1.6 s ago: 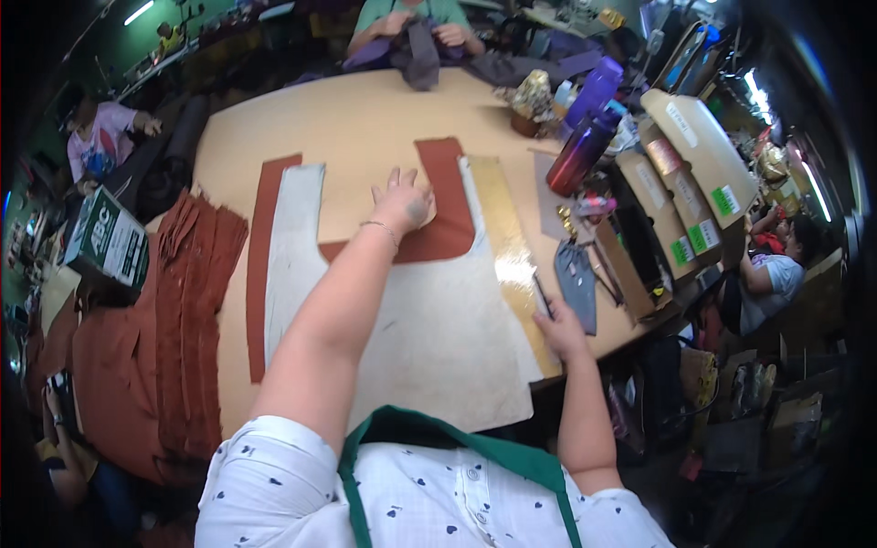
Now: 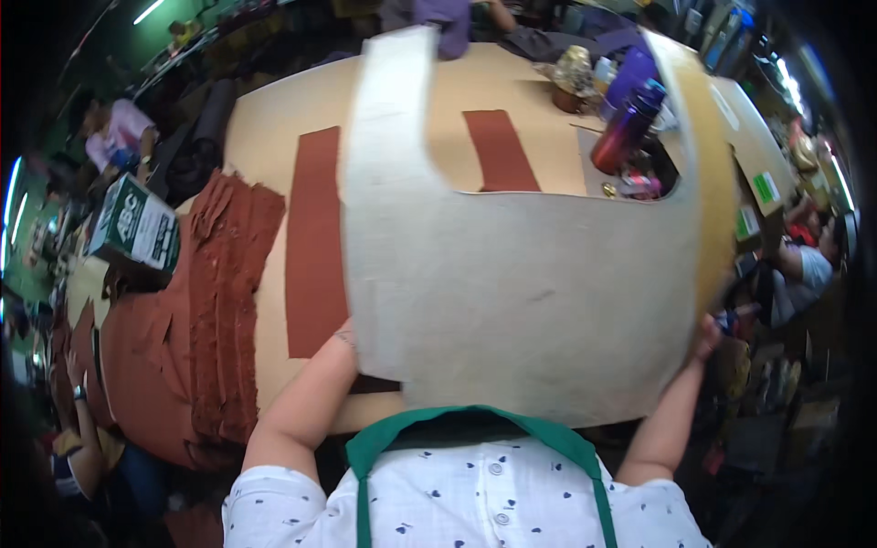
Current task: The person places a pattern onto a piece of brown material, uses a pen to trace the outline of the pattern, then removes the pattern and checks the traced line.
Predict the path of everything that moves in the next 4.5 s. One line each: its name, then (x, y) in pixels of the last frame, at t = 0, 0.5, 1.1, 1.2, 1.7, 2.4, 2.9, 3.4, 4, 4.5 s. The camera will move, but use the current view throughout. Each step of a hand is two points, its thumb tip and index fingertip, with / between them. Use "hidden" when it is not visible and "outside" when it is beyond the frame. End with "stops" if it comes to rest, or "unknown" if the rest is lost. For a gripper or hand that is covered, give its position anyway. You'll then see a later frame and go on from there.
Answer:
gray U-cut cardboard pattern with yellow strip: (541, 274) (558, 241) (449, 293) (445, 287) (441, 267) (438, 272) (434, 260) (433, 266) stops
dark blue pen: hidden hidden (598, 272) (595, 262) (567, 256) (575, 263) (577, 255) (583, 259) (577, 268) (592, 316)
left hand: (430, 298)/(431, 260) (366, 260)/(388, 235) (318, 305)/(317, 288) (315, 299)/(314, 283) (332, 272)/(304, 253) (319, 294)/(301, 262) (327, 282)/(300, 251) (315, 285)/(298, 257) (303, 276)/(284, 259) (315, 348)/(298, 310)
right hand: (705, 319)/(691, 303) (728, 339)/(712, 312) (584, 286)/(593, 275) (581, 277)/(590, 267) (570, 265)/(583, 241) (572, 269)/(583, 250) (576, 263)/(584, 245) (580, 275)/(588, 269) (580, 283)/(586, 280) (590, 333)/(598, 314)

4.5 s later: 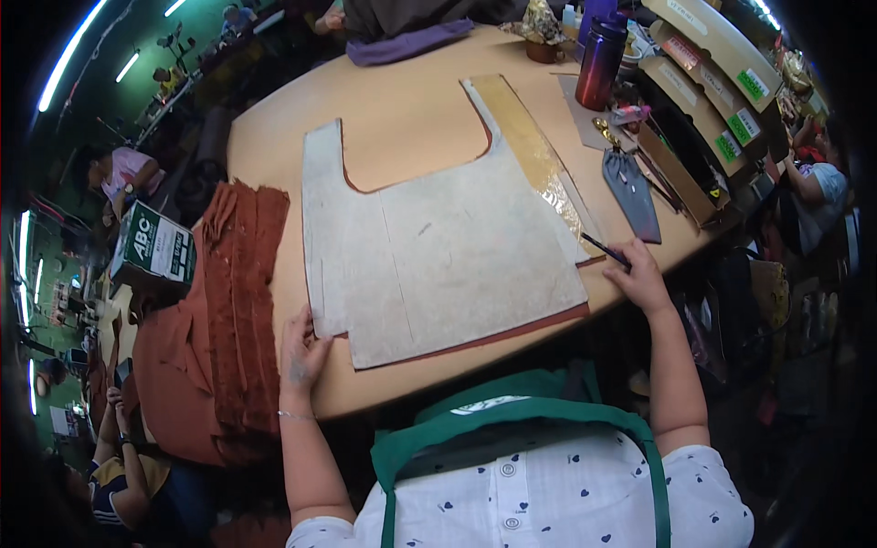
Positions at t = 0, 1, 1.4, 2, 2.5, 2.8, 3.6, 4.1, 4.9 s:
dark blue pen: (606, 251) (581, 205) (576, 162) (594, 178) (576, 194) (559, 184) (598, 226) (581, 191) (592, 199)
left hand: (331, 333)/(310, 299) (330, 319)/(310, 318) (333, 331)/(319, 332) (328, 324)/(315, 300) (323, 318)/(313, 295) (325, 308)/(301, 288) (347, 337)/(318, 307) (339, 325)/(308, 289) (341, 320)/(318, 289)
right hand: (608, 269)/(611, 247) (576, 220)/(595, 222) (572, 192)/(572, 186) (589, 214)/(588, 188) (577, 211)/(575, 204) (560, 200)/(571, 192) (591, 256)/(598, 228) (578, 211)/(591, 205) (593, 216)/(600, 203)

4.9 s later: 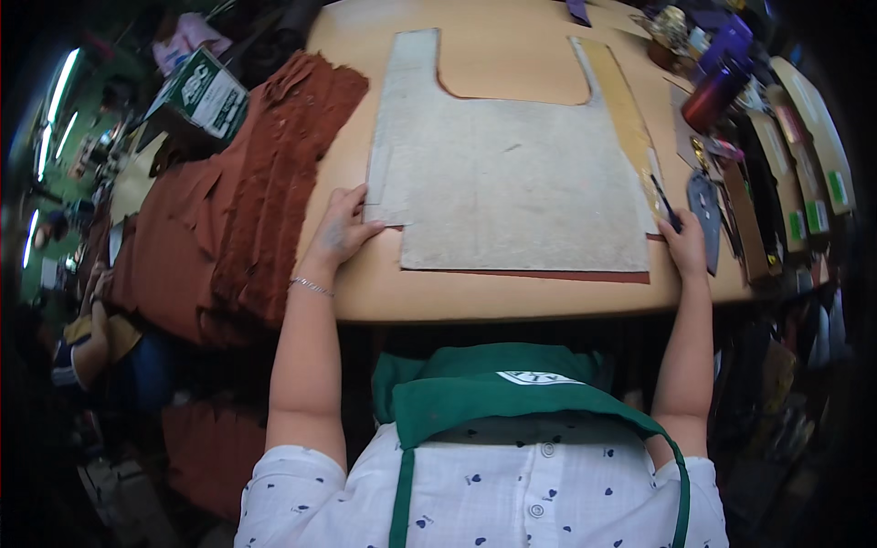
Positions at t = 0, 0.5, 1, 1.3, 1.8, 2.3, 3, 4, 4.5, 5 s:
left hand: (379, 222)/(366, 182) (374, 215)/(368, 179) (376, 214)/(371, 177) (375, 215)/(372, 180) (376, 210)/(366, 180) (387, 206)/(364, 178) (375, 206)/(357, 178) (380, 213)/(361, 186) stops

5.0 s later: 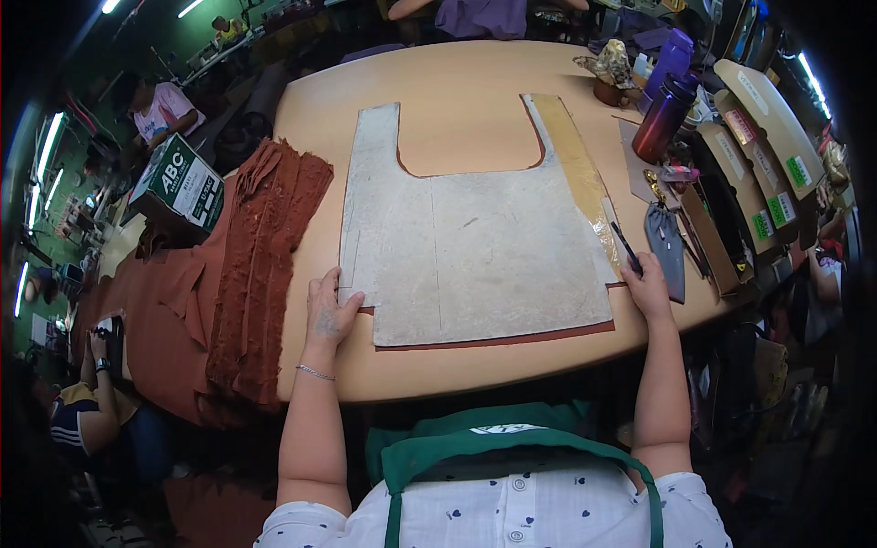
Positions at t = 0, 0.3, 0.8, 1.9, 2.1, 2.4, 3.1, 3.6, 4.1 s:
dark blue pen: (628, 249) (624, 249) (618, 244) (560, 253) (432, 278) (383, 287) (416, 279) (383, 282) (428, 335)
left hand: (359, 294)/(336, 266) (364, 294)/(335, 268) (357, 291)/(328, 266) (347, 280)/(326, 250) (352, 283)/(328, 248) (354, 295)/(329, 251) (352, 299)/(330, 251) (352, 298)/(334, 250) (407, 313)/(389, 261)
right hand: (624, 266)/(632, 259) (623, 266)/(632, 258) (619, 263)/(627, 253) (536, 254)/(529, 254) (403, 287)/(404, 283) (357, 301)/(362, 296) (387, 296)/(392, 295) (356, 299)/(362, 296) (398, 343)/(404, 334)

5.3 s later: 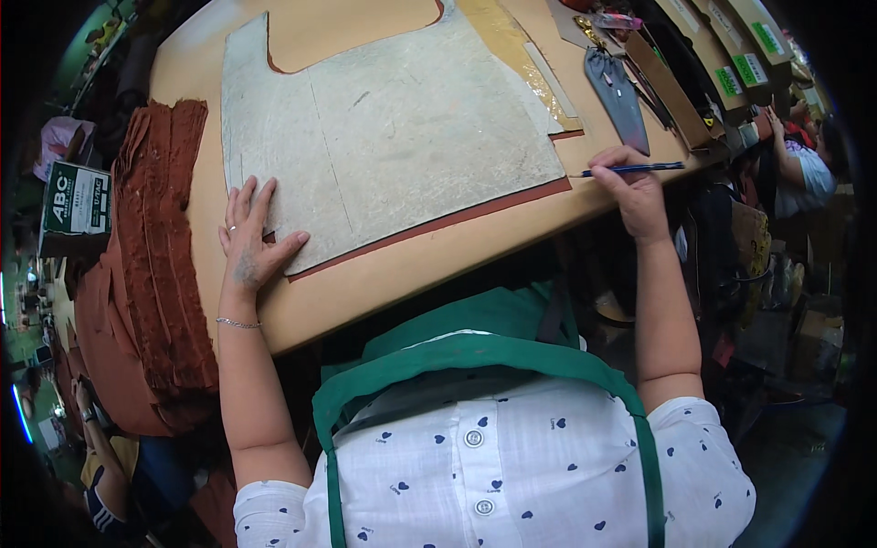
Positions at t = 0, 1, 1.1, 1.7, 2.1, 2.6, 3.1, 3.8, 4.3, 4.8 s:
dark blue pen: (629, 169) (591, 140) (593, 139) (590, 130) (584, 128) (616, 123) (531, 101) (531, 104) (536, 115) outside
left hand: (306, 234)/(273, 180) (528, 181)/(535, 147) (528, 181)/(535, 148) (528, 180)/(539, 148) (525, 181)/(538, 147) (520, 178)/(529, 147) (354, 172)/(338, 142) (343, 170)/(320, 142) (285, 59)/(273, 48) (266, 38)/(259, 30)
right hand: (595, 166)/(601, 163) (562, 135)/(568, 140) (562, 133)/(567, 138) (561, 125)/(566, 128) (559, 125)/(564, 126) (591, 114)/(595, 120) (495, 103)/(501, 109) (502, 101)/(506, 108) (512, 116)/(514, 122) (349, 5)/(364, 8)

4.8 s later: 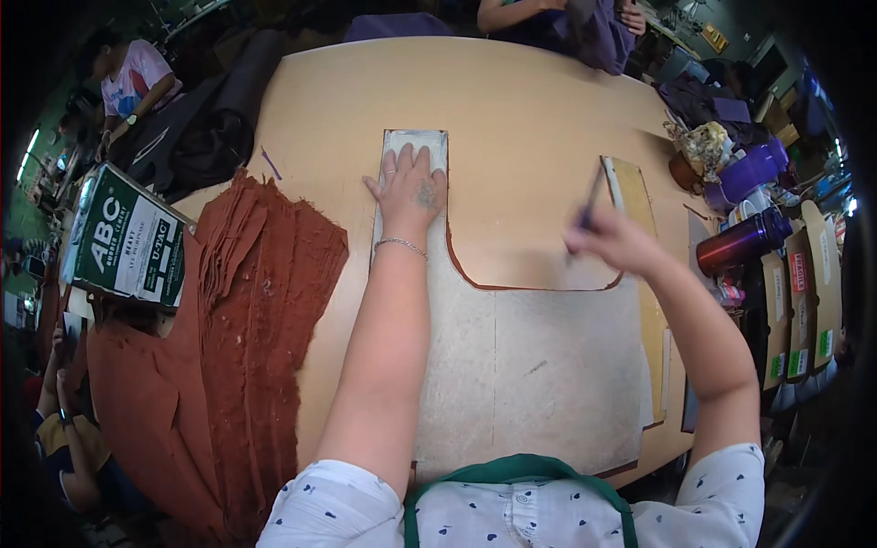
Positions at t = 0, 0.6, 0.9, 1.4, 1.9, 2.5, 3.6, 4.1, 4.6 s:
dark blue pen: (586, 212) (427, 94) (453, 93) (483, 115) (481, 187) (478, 115) (487, 254) (470, 238) (564, 252)
left hand: (433, 170)/(424, 147) (437, 169)/(424, 144) (438, 169)/(425, 146) (435, 170)/(424, 146) (436, 168)/(426, 145) (437, 168)/(439, 147) (463, 303)/(420, 232) (461, 301)/(422, 231) (458, 297)/(428, 233)
right hand: (565, 232)/(571, 239) (402, 101)/(409, 104) (431, 103)/(437, 108) (461, 113)/(468, 120) (457, 182)/(468, 185) (456, 124)/(461, 128) (464, 255)/(467, 254) (460, 242)/(462, 241) (548, 262)/(549, 261)

